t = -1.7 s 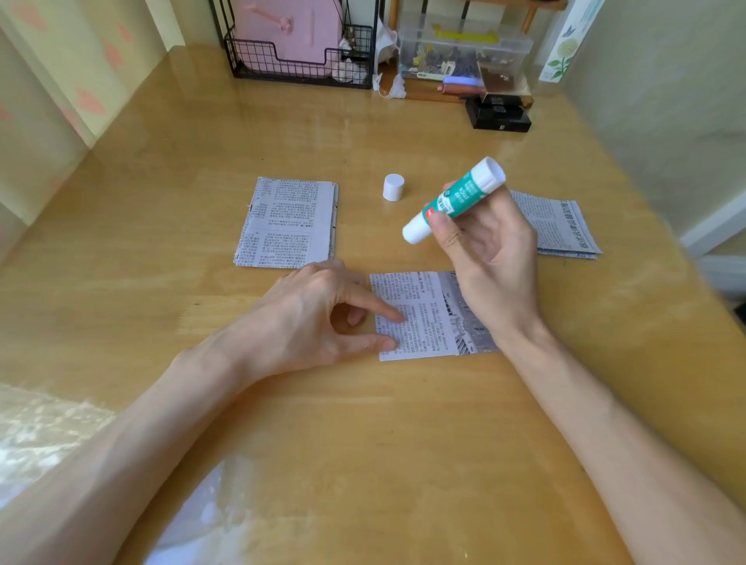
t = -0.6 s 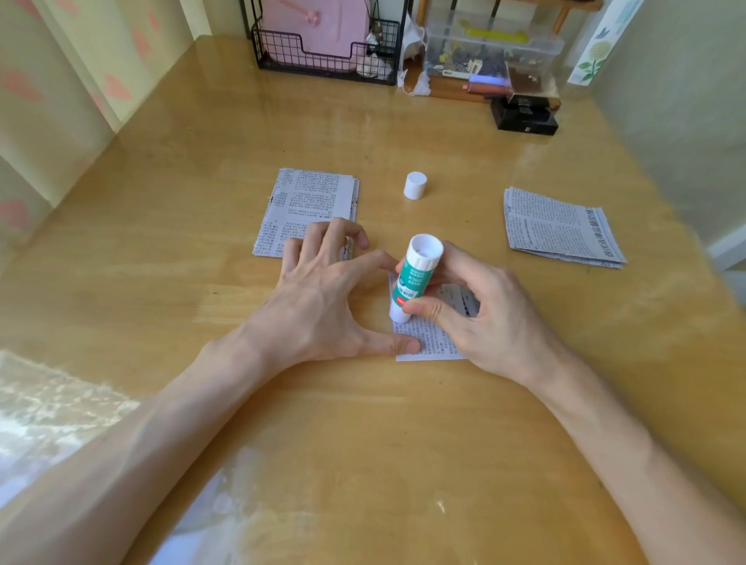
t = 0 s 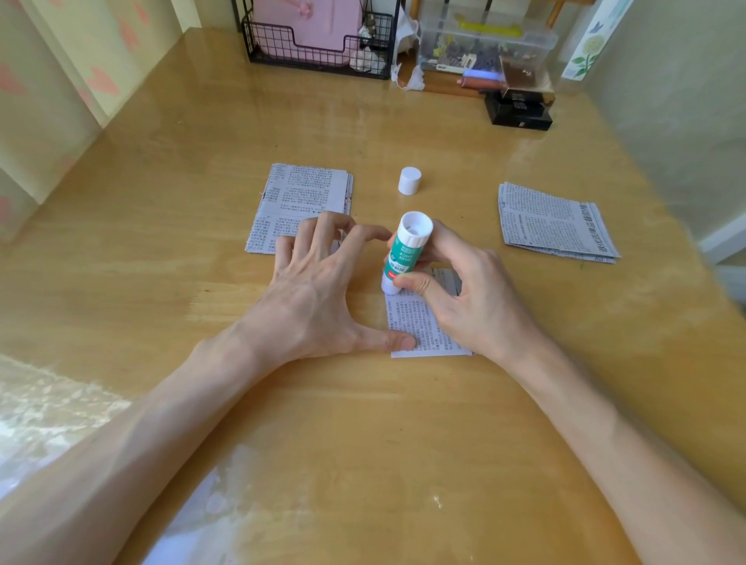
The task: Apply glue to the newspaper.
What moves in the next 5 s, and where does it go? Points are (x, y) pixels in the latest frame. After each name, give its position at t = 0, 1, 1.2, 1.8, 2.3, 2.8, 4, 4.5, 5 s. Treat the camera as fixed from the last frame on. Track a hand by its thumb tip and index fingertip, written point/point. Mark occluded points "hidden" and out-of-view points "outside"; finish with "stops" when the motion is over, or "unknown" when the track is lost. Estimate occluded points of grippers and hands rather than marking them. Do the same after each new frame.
green and white glue stick: (404, 253) (425, 271) (425, 267) (414, 240) (442, 239) (405, 267) (508, 194) (428, 244) (414, 238)
left hand: (420, 348)/(393, 233) (420, 348)/(384, 238) (419, 347)/(385, 240) (418, 346)/(389, 242) (418, 346)/(386, 244) (419, 346)/(384, 243) (417, 350)/(391, 266) (419, 326)/(393, 274) (417, 333)/(391, 268)
right hand: (397, 273)/(402, 252) (416, 297)/(414, 274) (414, 295)/(414, 268) (405, 263)/(413, 236) (425, 260)/(431, 237) (397, 290)/(407, 274) (481, 211)/(494, 190) (414, 264)/(422, 248) (400, 257)/(421, 247)

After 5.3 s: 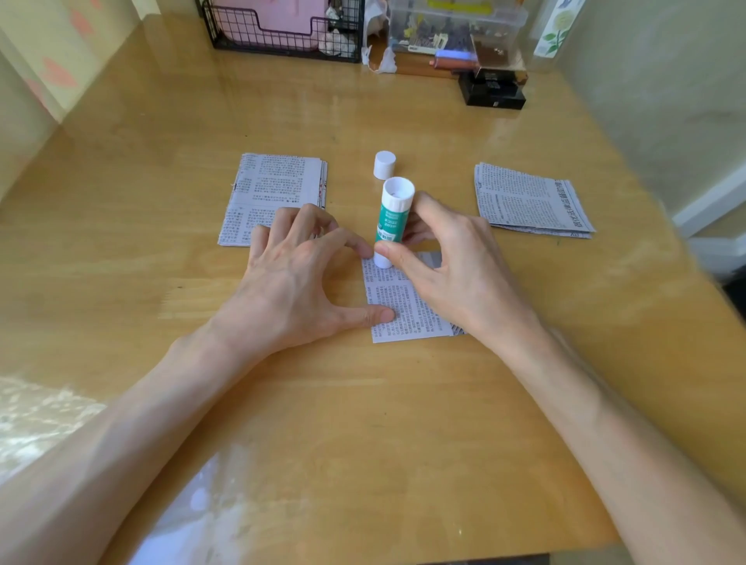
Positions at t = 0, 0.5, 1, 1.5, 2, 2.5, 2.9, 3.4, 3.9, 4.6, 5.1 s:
green and white glue stick: (392, 221) (393, 220) (408, 219) (431, 219) (463, 219) (487, 219) (508, 191) (403, 232) (449, 230) (489, 230) (537, 205)
single newspaper piece with dark picture: (417, 299) (419, 298) (427, 295) (432, 294) (433, 295) (434, 294) (435, 294) (420, 300) (433, 296) (434, 294) (438, 292)
right hand: (379, 242)/(395, 227) (376, 231)/(392, 211) (395, 230)/(408, 217) (419, 228)/(431, 216) (452, 233)/(462, 222) (477, 230)/(490, 221) (493, 197)/(504, 182) (398, 244)/(405, 230) (440, 242)/(451, 230) (478, 244)/(488, 230) (523, 215)/(534, 202)

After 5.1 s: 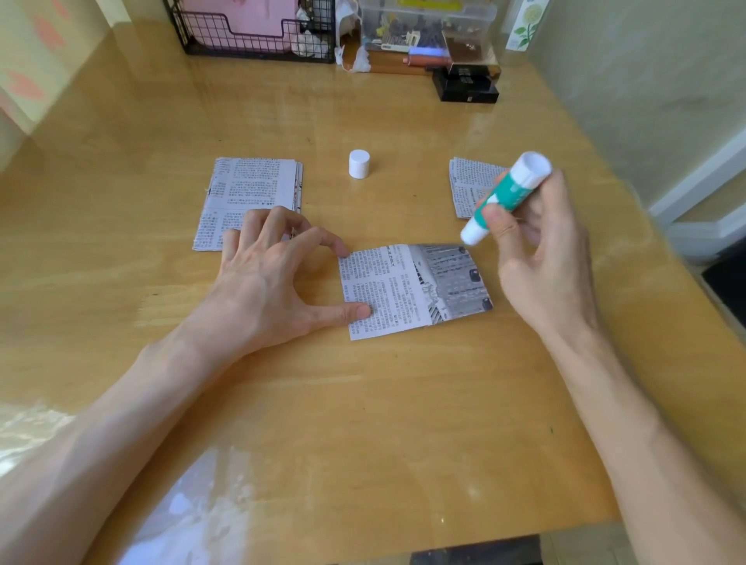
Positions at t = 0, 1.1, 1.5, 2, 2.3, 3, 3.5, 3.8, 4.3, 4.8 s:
green and white glue stick: (506, 197) (371, 243) (397, 241) (445, 238) (463, 235) (505, 215) (416, 228) (380, 241) (379, 244) (392, 243)
single newspaper piece with dark picture: (414, 287) (394, 298) (406, 295) (412, 291) (411, 290) (410, 290) (413, 290) (393, 300) (397, 296) (405, 293)
right hand: (493, 207)/(503, 194) (359, 258)/(370, 244) (384, 256)/(392, 242) (431, 253)/(436, 235) (450, 249)/(455, 231) (489, 226)/(489, 206) (405, 243)/(416, 201) (372, 253)/(377, 238) (381, 259)/(376, 236) (398, 258)/(390, 240)

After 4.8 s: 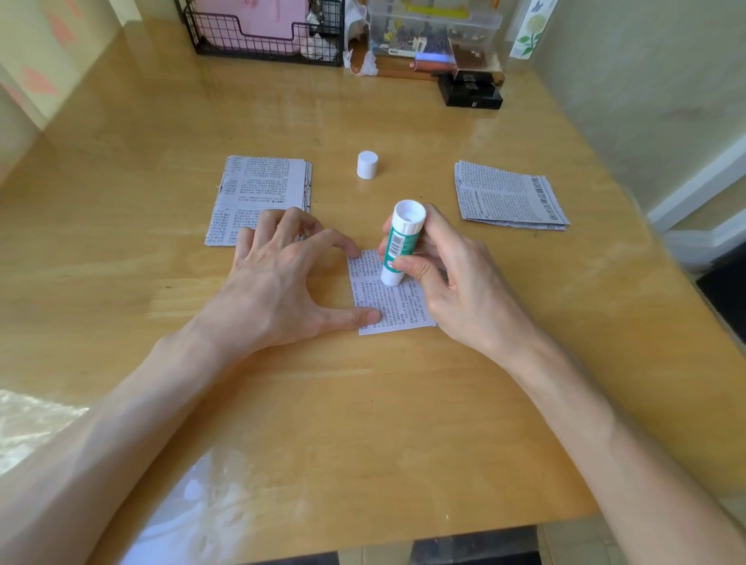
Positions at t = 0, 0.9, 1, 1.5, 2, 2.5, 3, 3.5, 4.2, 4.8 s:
green and white glue stick: (401, 241) (475, 239) (481, 239) (529, 205) (373, 253) (397, 252) (436, 250) (472, 249) (520, 239) (423, 256)
single newspaper piece with dark picture: (413, 290) (420, 287) (419, 288) (419, 288) (396, 298) (406, 296) (413, 289) (419, 287) (418, 287) (407, 291)
right hand: (406, 256)/(398, 239) (473, 252)/(471, 237) (477, 254)/(477, 239) (514, 216)/(521, 195) (372, 267)/(374, 252) (397, 268)/(397, 254) (433, 265)/(434, 250) (470, 264)/(469, 245) (509, 253)/(514, 238) (386, 276)/(429, 259)

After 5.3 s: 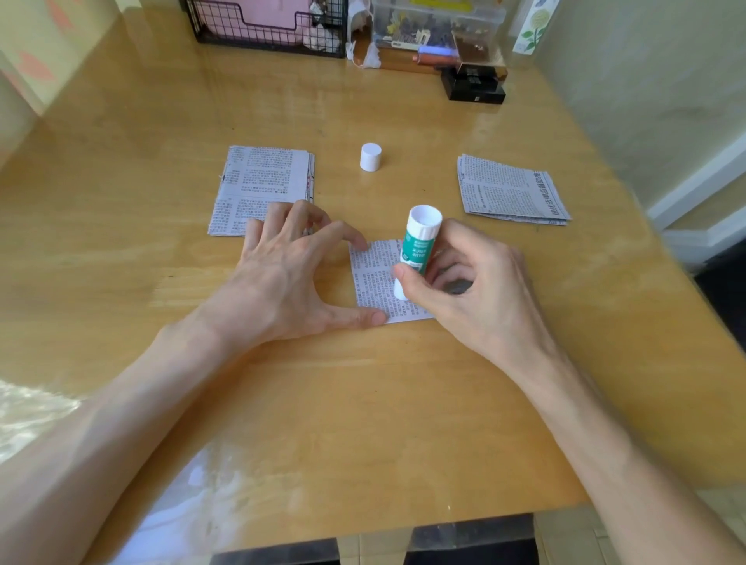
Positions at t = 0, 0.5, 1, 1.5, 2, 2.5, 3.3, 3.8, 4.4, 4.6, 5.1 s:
green and white glue stick: (415, 250) (402, 242) (382, 252) (458, 244) (497, 239) (382, 244) (433, 242) (480, 237) (446, 233) (390, 251) (441, 248)
single newspaper piece with dark picture: (390, 283) (401, 291) (412, 282) (416, 279) (416, 278) (416, 278) (408, 282) (416, 278) (415, 282) (398, 297) (408, 280)
right hand: (397, 266)/(419, 258) (388, 257)/(396, 246) (367, 267)/(385, 259) (441, 259)/(454, 252) (481, 251)/(490, 242) (372, 261)/(379, 250) (419, 255)/(434, 247) (464, 251)/(474, 241) (429, 248)/(434, 212) (383, 271)/(386, 245) (434, 268)/(438, 255)

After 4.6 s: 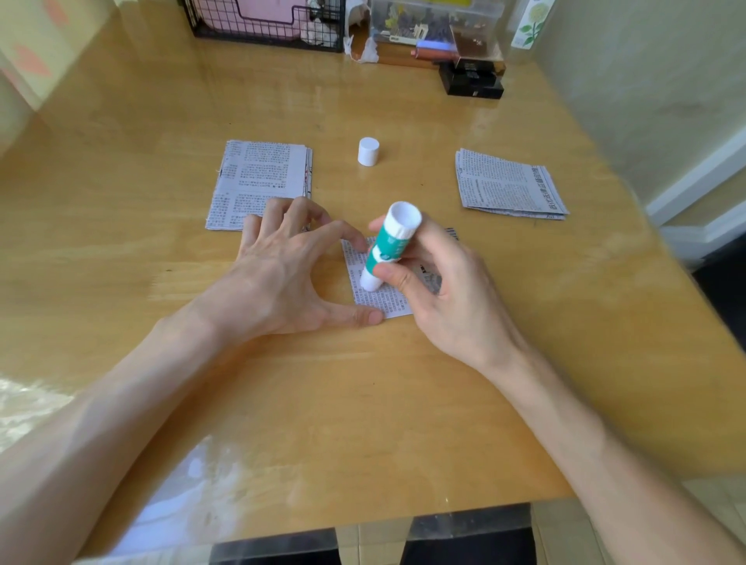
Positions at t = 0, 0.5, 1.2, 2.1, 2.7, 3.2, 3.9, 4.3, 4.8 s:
green and white glue stick: (388, 245) (438, 242) (505, 235) (372, 255) (420, 261) (463, 252) (508, 206) (478, 198) (381, 261)
single newspaper piece with dark picture: (396, 291) (406, 274) (413, 272) (406, 279) (396, 279) (415, 273) (405, 251) (416, 272) (414, 283)
left hand: (389, 317)/(366, 238) (386, 318)/(365, 245) (388, 318)/(367, 243) (364, 274)/(362, 244) (366, 271)/(368, 243) (367, 272)/(369, 244) (367, 279)/(369, 246) (369, 280)/(369, 245) (371, 280)/(366, 256)
right hand: (381, 264)/(383, 239) (432, 262)/(436, 249) (499, 249)/(494, 230) (368, 273)/(375, 257) (418, 278)/(427, 267) (461, 269)/(463, 247) (494, 219)/(511, 200) (466, 209)/(482, 190) (373, 275)/(381, 255)

